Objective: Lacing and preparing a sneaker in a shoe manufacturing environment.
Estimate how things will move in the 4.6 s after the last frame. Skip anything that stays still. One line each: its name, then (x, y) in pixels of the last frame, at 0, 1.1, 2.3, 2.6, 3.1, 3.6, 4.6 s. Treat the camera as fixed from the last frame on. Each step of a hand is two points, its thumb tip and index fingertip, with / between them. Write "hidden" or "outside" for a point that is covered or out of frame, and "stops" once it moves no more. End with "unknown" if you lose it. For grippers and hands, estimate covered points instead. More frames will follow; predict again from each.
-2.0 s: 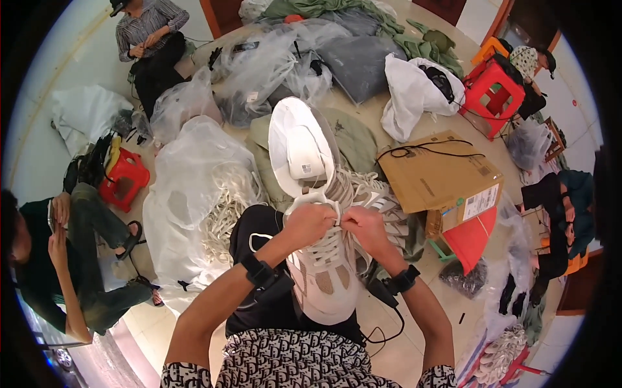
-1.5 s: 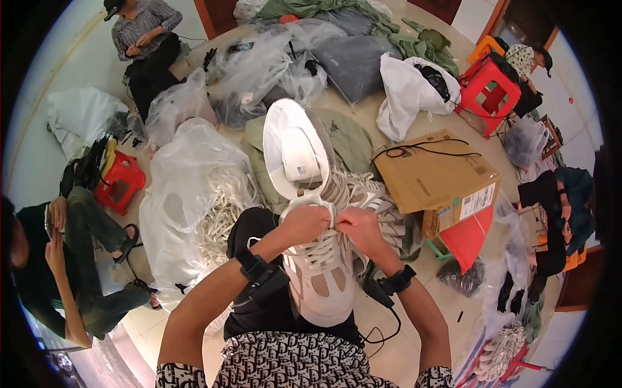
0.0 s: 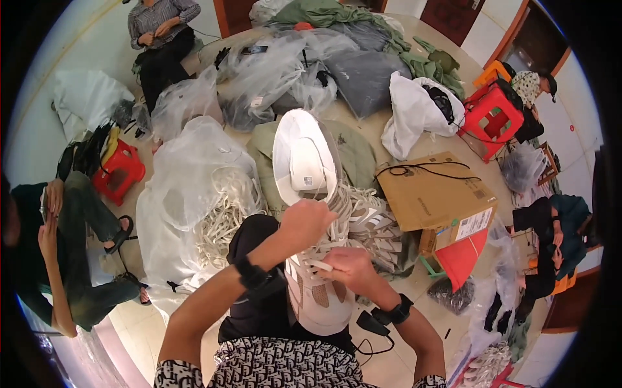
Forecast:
left hand: (331, 217)/(320, 213) (195, 182)/(205, 184) (298, 248)/(297, 260) (266, 229)/(271, 236) (176, 196)/(187, 188) (194, 192)/(201, 187) (286, 230)/(289, 225)
right hand: (322, 275)/(324, 268) (462, 184)/(456, 183) (341, 245)/(339, 243) (379, 231)/(375, 229) (452, 197)/(447, 191) (425, 205)/(423, 192) (316, 244)/(318, 241)

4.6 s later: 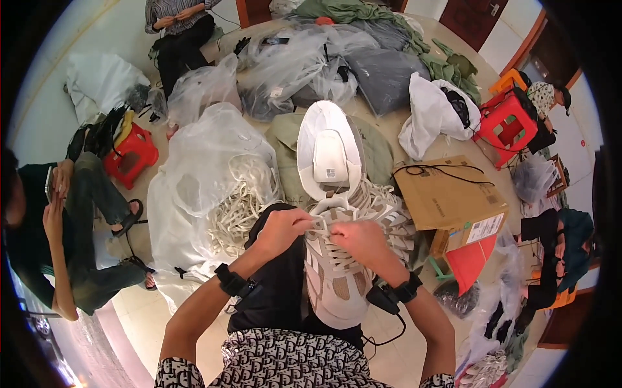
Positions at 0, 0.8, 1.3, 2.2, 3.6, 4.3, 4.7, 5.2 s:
threaded cream shoelace: (328, 242) (329, 244) (331, 247) (342, 245) (338, 246) (339, 251) stops
left hand: (307, 221)/(310, 217) (309, 226)/(309, 223) (309, 232)/(309, 230) (316, 230)/(314, 229) (341, 214)/(335, 212) (352, 223)/(351, 221) stops
right hand: (336, 237)/(338, 234) (335, 243)/(336, 240) (334, 242)/(335, 240) (449, 218)/(450, 208) (359, 226)/(361, 226) (364, 225)/(365, 225) (365, 228)/(367, 228) (361, 224)/(363, 226)

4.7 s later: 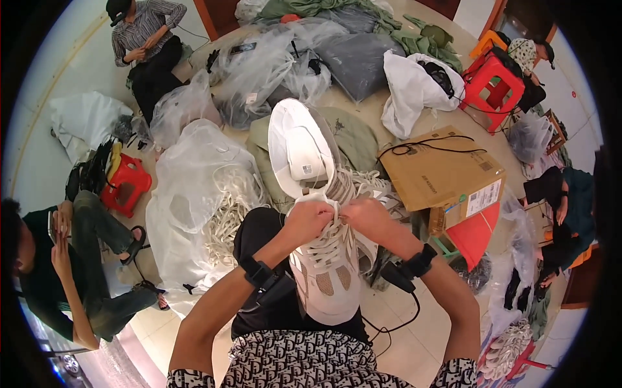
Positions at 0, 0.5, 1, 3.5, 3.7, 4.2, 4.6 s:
beige sneaker upper with laces: (326, 262) (325, 264) (325, 262) (324, 193) (315, 168) (272, 170) (275, 169)
left hand: (329, 215)/(332, 216) (330, 218)/(331, 215) (300, 204)/(296, 201) (302, 199)/(311, 178) (297, 154)/(298, 140) (247, 129)/(239, 125) (257, 159)/(255, 157)
right hand: (348, 219)/(351, 219) (343, 215)/(345, 217) (348, 217)/(344, 208) (345, 316)/(329, 289) (345, 311)/(328, 292) (348, 331)/(336, 306) (339, 192)/(328, 180)

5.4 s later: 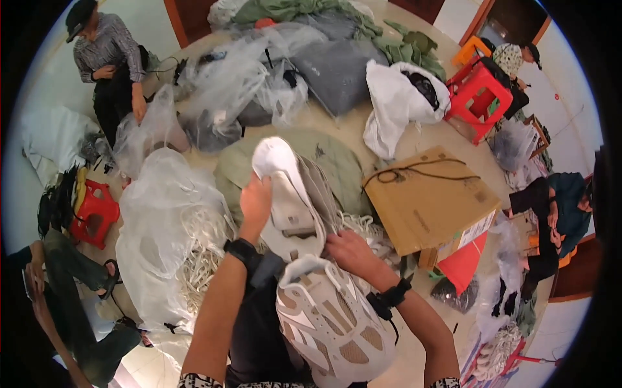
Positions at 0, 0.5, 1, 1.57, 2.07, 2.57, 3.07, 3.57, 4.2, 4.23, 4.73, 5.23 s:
unlaced beige sneaker upper: (332, 318) (324, 318) (311, 301) (306, 330) (309, 319) (320, 317) stops
long loose cream shoelace: hidden hidden hidden hidden (202, 272) (189, 379) (320, 364) (395, 330) (338, 295) (331, 274) (313, 256) (321, 277)
tangled bunch of cream shoelaces: (202, 260) (202, 260) (202, 260) (202, 260) (202, 260) (202, 260) (202, 260) (202, 260) (195, 272) (192, 279) (185, 281) (203, 264)
left hand: (268, 174)/(258, 172) (299, 303)/(291, 266) (281, 323)/(299, 307) (302, 364)/(310, 354) (207, 275)/(205, 277) outside (222, 321)/(221, 302) (222, 309)/(218, 304) (159, 258)/(161, 250) (159, 260)/(163, 255) (139, 245)/(140, 242) (169, 244)/(170, 241)
right hand: (334, 252)/(333, 249) (341, 292)/(338, 271) (347, 302)/(344, 281) (316, 317)/(310, 301) (320, 318)/(317, 299) (282, 365)/(256, 336) (460, 372)/(459, 369) (565, 273)/(565, 264) (527, 256)/(522, 248) (526, 253)/(521, 245) (533, 249)/(532, 238) (490, 279)/(489, 266)

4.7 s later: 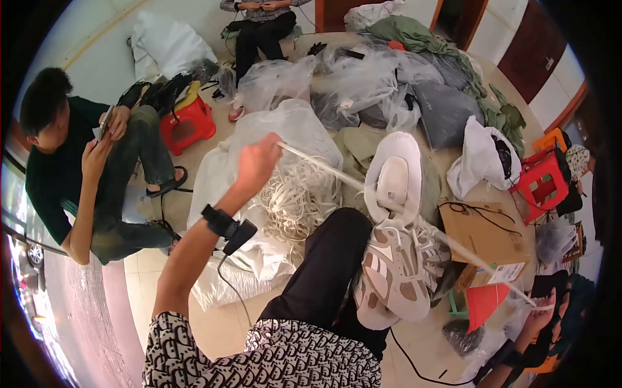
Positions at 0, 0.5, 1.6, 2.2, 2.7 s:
long loose cream shoelace: (408, 215) (398, 241) (329, 241) (392, 238) (433, 240)
left hand: (278, 150)/(277, 149) (286, 170)/(285, 168) (312, 212)/(317, 214) (316, 208)/(318, 198) (281, 193)/(279, 186)
right hand: (539, 297)/(540, 289) (502, 309)/(504, 297) (342, 243)/(343, 235) (472, 319)/(473, 309) unknown

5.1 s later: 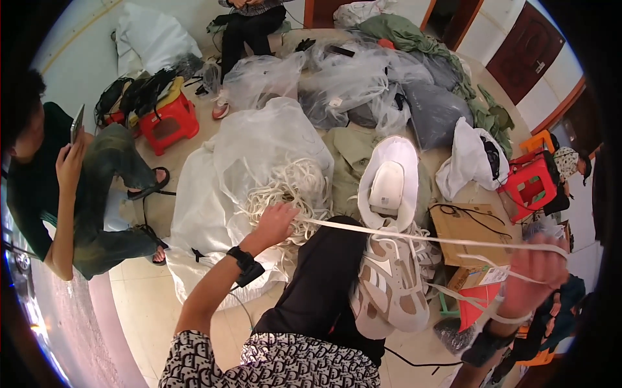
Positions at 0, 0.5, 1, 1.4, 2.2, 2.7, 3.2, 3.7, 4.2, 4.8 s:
long loose cream shoelace: (437, 241) (432, 265) (429, 278) (379, 257) (430, 258) (467, 277) (420, 310) (410, 282) (412, 286) (429, 303)
tangled bunch of cream shoelaces: (286, 199) (296, 207) (276, 204) (280, 199) (284, 203) (286, 212) stops
left hand: (289, 228)/(299, 211) (267, 202)/(270, 193) (286, 224)/(292, 210) (306, 227)/(310, 221) (266, 214)/(268, 210) (356, 253)/(362, 258) (387, 241)/(398, 246) (360, 194)/(371, 195) (426, 299)/(424, 301) (424, 311)/(419, 311)

